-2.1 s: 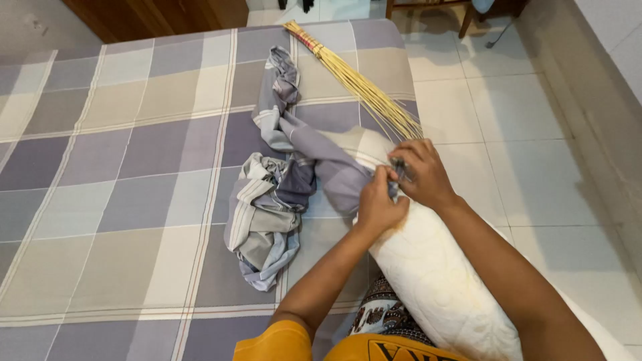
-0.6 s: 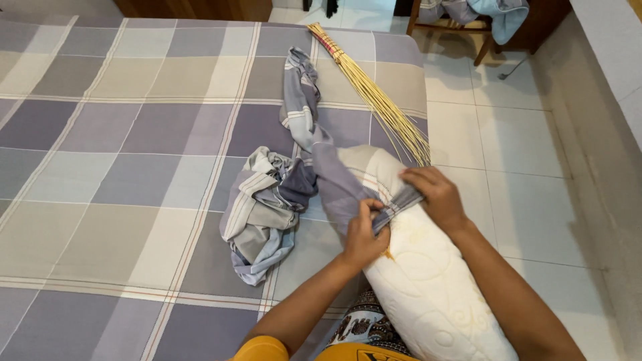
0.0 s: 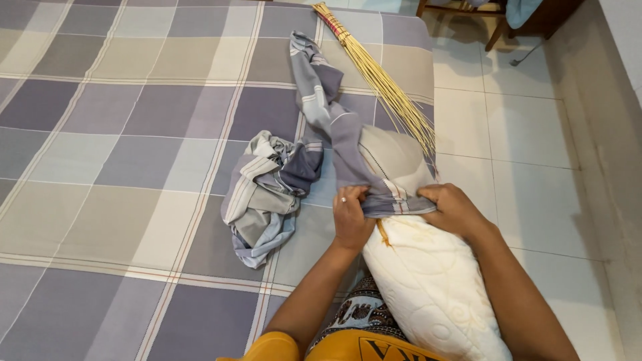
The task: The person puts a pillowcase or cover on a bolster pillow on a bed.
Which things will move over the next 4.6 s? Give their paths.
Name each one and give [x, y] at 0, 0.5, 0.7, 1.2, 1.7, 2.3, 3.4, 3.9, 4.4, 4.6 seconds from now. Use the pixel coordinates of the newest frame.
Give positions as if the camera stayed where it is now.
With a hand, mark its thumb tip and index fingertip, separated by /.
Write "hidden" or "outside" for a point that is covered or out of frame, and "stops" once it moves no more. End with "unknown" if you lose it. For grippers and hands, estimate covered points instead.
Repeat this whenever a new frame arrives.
white bolster pillow: [433, 286] [432, 280] [428, 281] [437, 285] [427, 282] [437, 285] [434, 279] [451, 279] [441, 277] [439, 265]
purple and grey plaid bolster cover: [359, 152] [355, 149] [349, 154] [365, 151] [366, 146] [364, 158] [354, 153] [358, 149] [372, 124] [363, 122]
left hand: [382, 204]/[365, 188] [377, 209]/[376, 196] [386, 218]/[395, 202] [371, 229]/[382, 210] [366, 200]/[354, 181] [385, 225]/[380, 215] [353, 217]/[343, 198] [363, 223]/[359, 222] [389, 191]/[373, 199] [405, 175]/[388, 179]
right hand: [419, 212]/[422, 204] [420, 198]/[427, 191] [419, 187]/[415, 175] [429, 211]/[429, 203] [423, 201]/[430, 198] [439, 177]/[437, 158] [435, 192]/[444, 174] [430, 255]/[466, 226] [441, 197]/[428, 205] [435, 190]/[430, 188]

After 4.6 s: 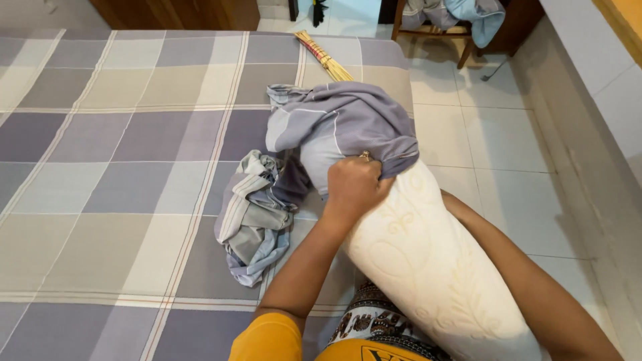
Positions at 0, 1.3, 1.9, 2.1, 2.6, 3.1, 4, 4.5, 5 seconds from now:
white bolster pillow: [429, 261] [421, 259] [424, 266] [423, 268] [425, 262] [435, 260] [432, 236] [420, 246] [423, 253]
purple and grey plaid bolster cover: [346, 125] [340, 139] [341, 143] [338, 145] [337, 145] [322, 160] [368, 114] [331, 137] [337, 134]
left hand: [389, 173]/[373, 178] [348, 194]/[338, 174] [360, 205]/[355, 189] [364, 203]/[352, 186] [346, 193]/[344, 172] [355, 229]/[335, 216] [375, 195]/[377, 183] [307, 186]/[304, 185] [360, 163]/[359, 147]
right hand: [421, 190]/[417, 189] [381, 196]/[382, 192] [387, 184]/[378, 168] [385, 182]/[375, 169] [377, 207]/[381, 190] [435, 196]/[434, 218] [371, 243]/[406, 249] [361, 226]/[386, 236] [374, 195]/[387, 198]

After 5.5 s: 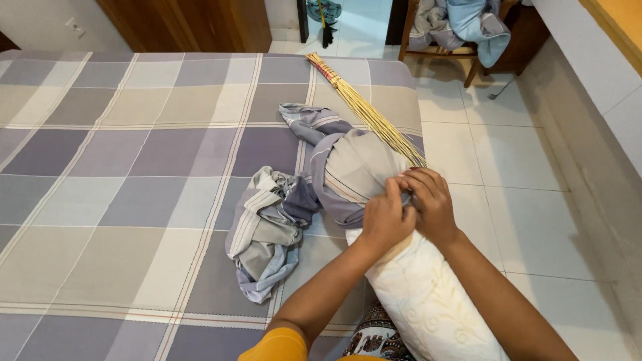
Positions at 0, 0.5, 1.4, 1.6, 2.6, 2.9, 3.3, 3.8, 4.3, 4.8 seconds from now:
white bolster pillow: [423, 296] [422, 300] [421, 298] [423, 297] [431, 306] [434, 296] [435, 308] [431, 307] [437, 319] [421, 293]
purple and grey plaid bolster cover: [351, 165] [352, 176] [361, 169] [362, 165] [368, 178] [364, 170] [363, 180] [361, 185] [364, 193] [332, 183]
left hand: [408, 205]/[401, 186] [403, 226]/[402, 206] [367, 221]/[357, 204] [370, 216]/[366, 200] [382, 230]/[371, 211] [389, 226]/[375, 209] [408, 250]/[399, 233] [365, 172]/[339, 157] [310, 187]/[302, 178] [317, 233]/[310, 232]
right hand: [404, 194]/[403, 176] [403, 206]/[402, 198] [410, 223]/[408, 218] [413, 213]/[417, 207] [439, 236]/[427, 230] [419, 225]/[420, 217] [416, 209]/[410, 202] [420, 234]/[407, 227] [433, 251]/[422, 255] [417, 212]/[417, 198]

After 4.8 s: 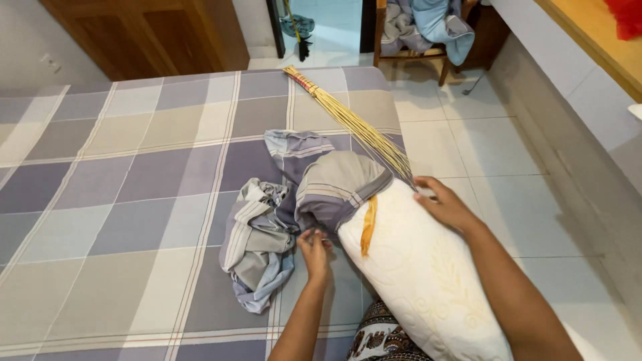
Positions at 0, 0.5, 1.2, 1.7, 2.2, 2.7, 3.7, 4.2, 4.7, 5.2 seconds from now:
white bolster pillow: [426, 276] [434, 270] [420, 246] [422, 250] [427, 254] [425, 254] [434, 268] [436, 272] [436, 280] [438, 286]
purple and grey plaid bolster cover: [329, 180] [331, 175] [336, 134] [332, 136] [336, 141] [335, 143] [358, 163] [361, 162] [355, 170] [346, 187]
left hand: [320, 230]/[313, 231] [371, 227]/[329, 216] [330, 193]/[314, 182] [338, 166]/[332, 153] [360, 169]/[348, 150] [355, 171]/[348, 159] [405, 219]/[400, 192] [374, 206]/[374, 183] [368, 221]/[373, 199] [400, 248]/[406, 216]
right hand: [415, 198]/[413, 185] [432, 210]/[426, 220] [376, 211]/[398, 224] [363, 202]/[367, 182] [362, 211]/[362, 183] [361, 211]/[360, 186] [396, 180]/[393, 166] [403, 191]/[402, 188] [403, 204]/[400, 202] [397, 209]/[404, 203]

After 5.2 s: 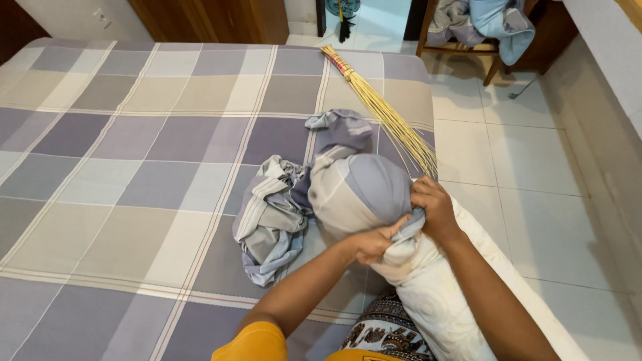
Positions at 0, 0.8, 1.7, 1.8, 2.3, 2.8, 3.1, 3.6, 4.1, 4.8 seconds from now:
white bolster pillow: [439, 296] [443, 296] [428, 248] [427, 245] [432, 245] [435, 251] [430, 262] [427, 280] [425, 290] [437, 305]
purple and grey plaid bolster cover: [359, 180] [392, 175] [388, 148] [388, 149] [386, 159] [391, 157] [385, 164] [380, 161] [377, 171] [382, 179]
left hand: [406, 251]/[418, 219] [400, 238]/[402, 226] [360, 187]/[356, 174] [363, 189]/[358, 173] [374, 196]/[360, 181] [379, 203]/[368, 196] [363, 199]/[343, 185] [390, 200]/[388, 177] [383, 220]/[371, 198] [387, 220]/[386, 194]
right hand: [408, 210]/[417, 205] [452, 234]/[439, 232] [450, 166]/[452, 167] [455, 167]/[455, 166] [449, 184]/[451, 181] [446, 181]/[449, 177] [450, 186]/[451, 181] [449, 187]/[447, 179] [416, 200]/[413, 187] [415, 234]/[415, 222]

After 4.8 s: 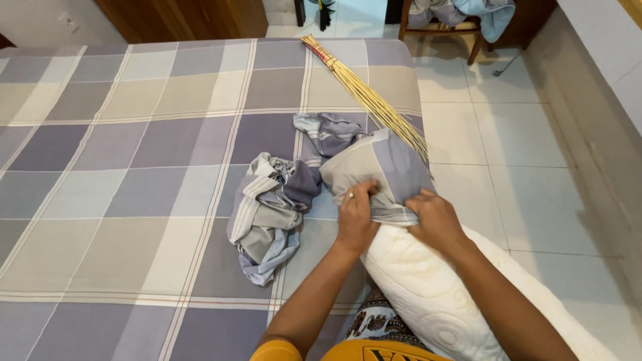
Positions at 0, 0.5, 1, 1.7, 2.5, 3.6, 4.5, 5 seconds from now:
white bolster pillow: [433, 291] [436, 302] [436, 293] [436, 281] [450, 236] [431, 264] [439, 275] [438, 267]
purple and grey plaid bolster cover: [369, 168] [359, 185] [367, 177] [355, 181] [399, 102] [360, 136] [352, 157] [363, 158]
left hand: [378, 210]/[374, 184] [401, 250]/[411, 229] [384, 222]/[386, 198] [349, 226]/[337, 215] [378, 177]/[363, 141] [344, 185]/[331, 173] [390, 217]/[386, 201] [375, 223]/[377, 206]
right hand: [407, 222]/[406, 210] [415, 197]/[427, 184] [421, 212]/[419, 205] [424, 209]/[425, 191] [450, 212]/[485, 236] [366, 212]/[366, 179] [400, 180]/[402, 174] [428, 166]/[423, 159]

